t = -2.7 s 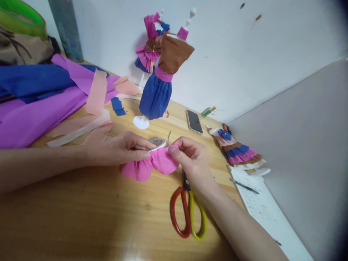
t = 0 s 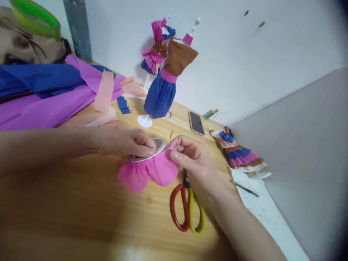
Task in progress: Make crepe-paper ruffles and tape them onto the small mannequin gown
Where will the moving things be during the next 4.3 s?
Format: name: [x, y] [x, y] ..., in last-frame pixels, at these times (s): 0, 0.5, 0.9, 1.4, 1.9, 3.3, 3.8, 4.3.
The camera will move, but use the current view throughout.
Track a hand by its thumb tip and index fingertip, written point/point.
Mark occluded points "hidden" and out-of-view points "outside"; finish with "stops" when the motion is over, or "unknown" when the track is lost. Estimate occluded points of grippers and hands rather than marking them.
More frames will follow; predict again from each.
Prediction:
pink crepe-paper ruffle: [149, 170] [150, 168] [149, 166] [146, 169] [147, 167] [144, 171] [144, 170] [142, 167]
left hand: [156, 158]/[137, 154] [151, 150]/[138, 150] unknown
right hand: [166, 151]/[170, 152] [161, 158]/[167, 164] [160, 158]/[166, 154] [160, 158]/[163, 165] [155, 156]/[166, 165] [157, 154]/[163, 168] [162, 152]/[166, 159] [159, 154]/[162, 163]

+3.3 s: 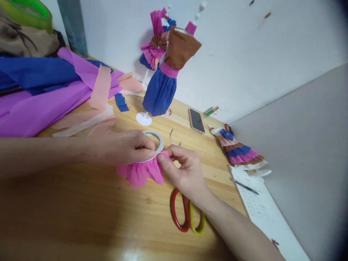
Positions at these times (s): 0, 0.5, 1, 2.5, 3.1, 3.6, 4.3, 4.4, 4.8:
white tape roll: [148, 146] [148, 146] hidden [145, 146] [141, 138] [148, 144] [146, 141] [142, 139] [138, 129]
pink crepe-paper ruffle: [144, 172] [143, 171] [141, 168] [140, 167] [142, 157] [140, 167] [147, 161] [147, 158] [150, 148]
right hand: [157, 154]/[163, 169] [161, 152]/[166, 159] [159, 154]/[162, 163] [164, 146]/[169, 164] [169, 142]/[167, 152] [159, 154]/[156, 161] [168, 150]/[159, 159] [167, 148]/[160, 158] [166, 145]/[160, 157]

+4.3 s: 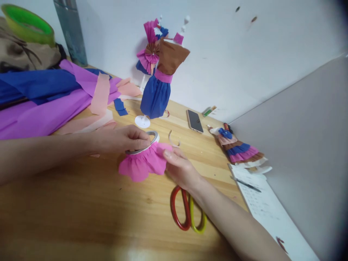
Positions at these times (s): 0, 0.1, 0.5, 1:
white tape roll: [143, 143] [140, 141] [135, 132] [134, 134]
pink crepe-paper ruffle: [145, 162] [145, 158] [148, 149] [152, 145]
left hand: [153, 147]/[134, 148] [153, 142]/[134, 145] [147, 133]/[131, 138] [152, 131]/[137, 140]
right hand: [164, 150]/[156, 159] [163, 148]/[158, 158] [162, 145]/[157, 158] [159, 143]/[162, 152]

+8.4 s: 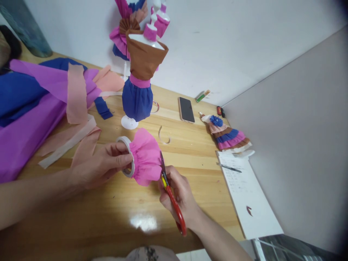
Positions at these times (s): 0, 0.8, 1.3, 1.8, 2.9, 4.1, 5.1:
right hand: [158, 194]/[162, 187] [159, 194]/[163, 191] [157, 193]/[161, 190] [156, 190]/[158, 186] [155, 202]/[160, 190] [163, 205]/[159, 189] [158, 200]/[161, 192]

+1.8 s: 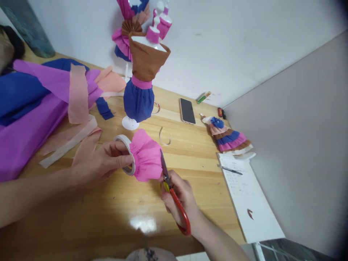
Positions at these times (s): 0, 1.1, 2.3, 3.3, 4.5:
white tape roll: [126, 154] [127, 160] [127, 163] [126, 159] [123, 153]
pink crepe-paper ruffle: [147, 155] [149, 162] [150, 164] [148, 160] [148, 154]
left hand: [136, 159]/[136, 161] [138, 163]/[138, 169] stops
right hand: [157, 191]/[159, 187] [156, 203]/[160, 192] [164, 207]/[159, 191] [158, 201]/[161, 194] [164, 204]/[158, 186]

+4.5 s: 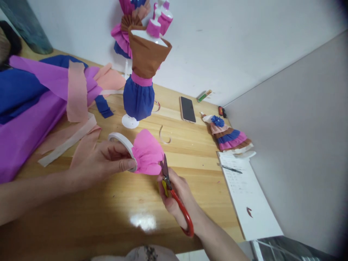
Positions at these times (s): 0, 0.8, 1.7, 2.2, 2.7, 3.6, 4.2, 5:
left hand: [137, 163]/[139, 166] [141, 169]/[141, 174] [141, 169]/[136, 171] [138, 164]/[138, 167] [139, 165]/[138, 170] [140, 165]/[140, 169] [140, 165]/[140, 169] [139, 163]/[132, 171]
right hand: [164, 203]/[158, 185] [154, 202]/[156, 185] [155, 198]/[155, 186] [164, 200]/[152, 179] unknown

